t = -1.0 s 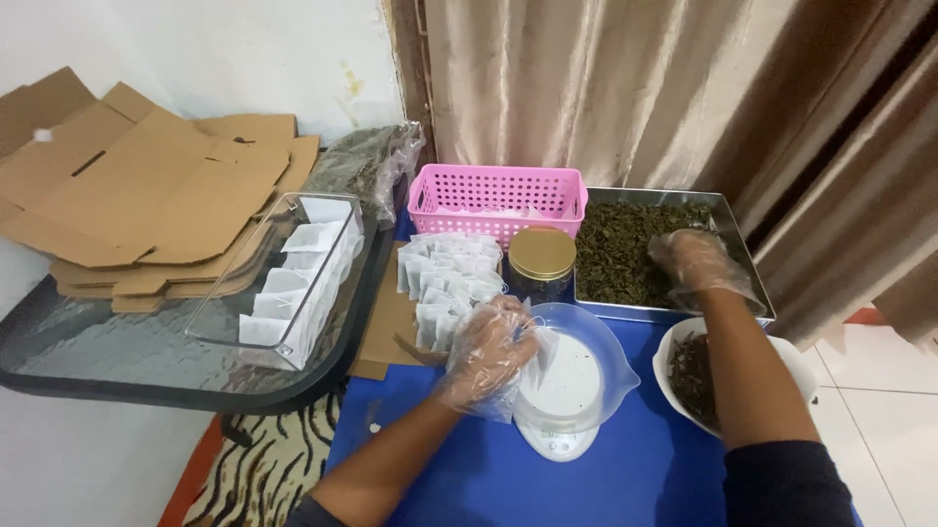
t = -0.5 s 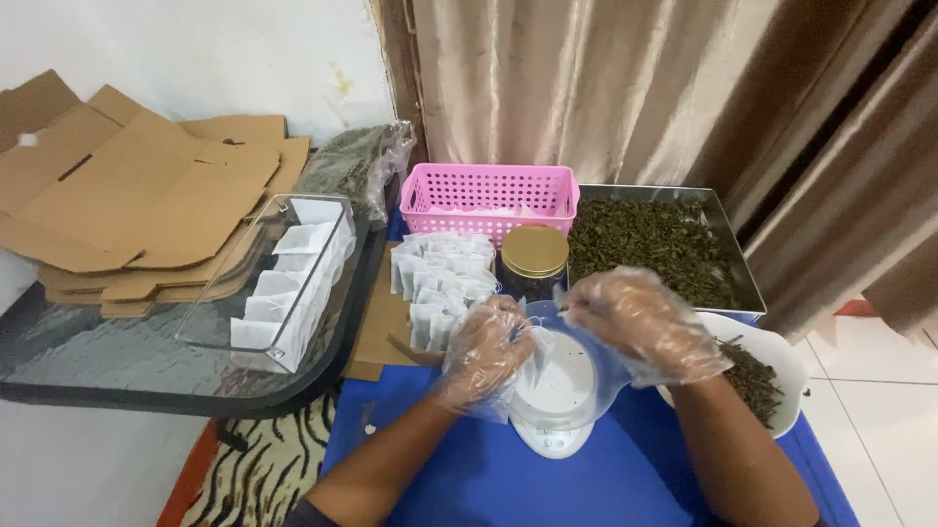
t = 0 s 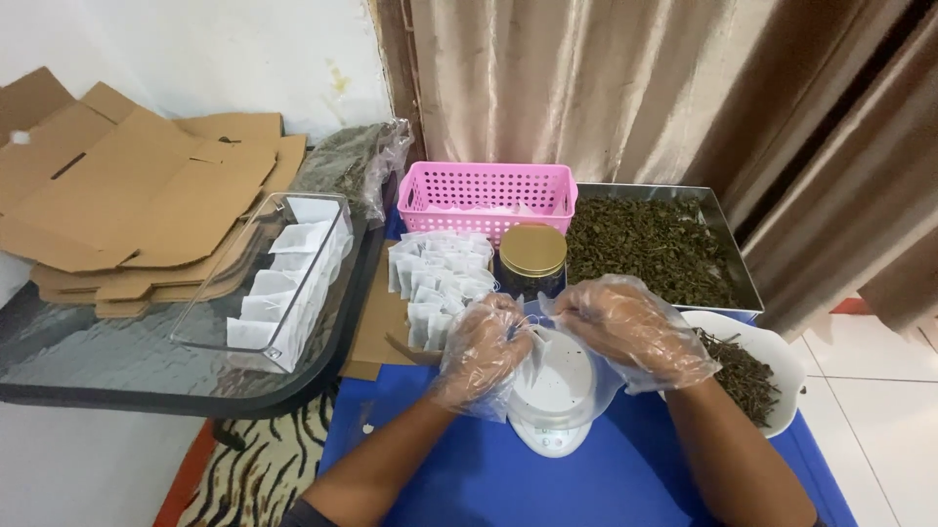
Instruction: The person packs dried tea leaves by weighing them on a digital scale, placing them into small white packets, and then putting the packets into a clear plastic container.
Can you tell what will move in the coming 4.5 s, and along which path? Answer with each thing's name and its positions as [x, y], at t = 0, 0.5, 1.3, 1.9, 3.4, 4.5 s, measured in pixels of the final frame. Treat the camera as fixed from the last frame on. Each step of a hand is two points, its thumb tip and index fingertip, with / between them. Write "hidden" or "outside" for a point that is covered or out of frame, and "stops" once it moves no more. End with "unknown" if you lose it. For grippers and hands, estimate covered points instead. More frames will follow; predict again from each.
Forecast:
right hand: [552, 317]/[552, 325] [638, 245]/[634, 247] [660, 240]/[661, 236] [608, 235]/[603, 235] [562, 298]/[554, 295] [535, 323]/[535, 320]

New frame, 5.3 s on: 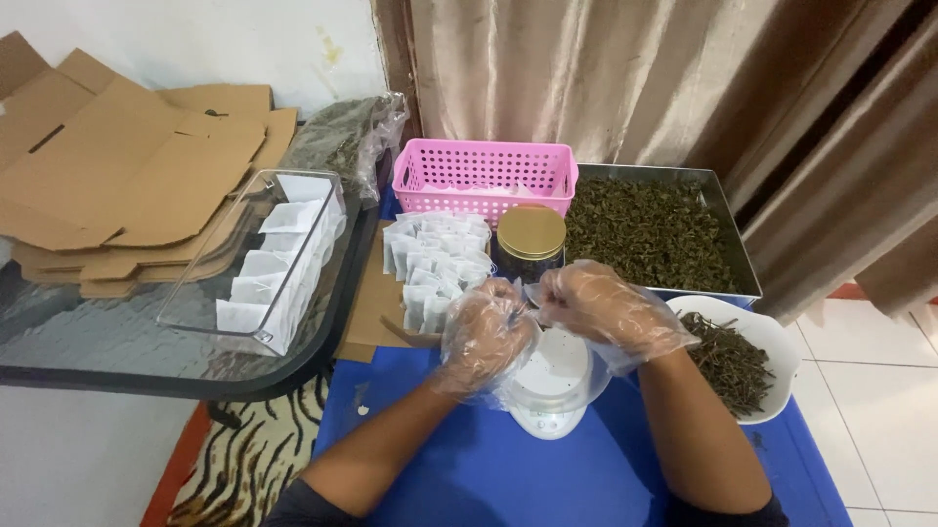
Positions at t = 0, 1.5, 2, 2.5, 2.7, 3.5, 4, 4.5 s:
right hand: [526, 302]/[526, 299] [535, 310]/[536, 308] [534, 310]/[532, 309] [532, 318]/[534, 319] [533, 319]/[533, 320] [538, 311]/[531, 309] [549, 311]/[546, 312] [548, 315]/[544, 315]

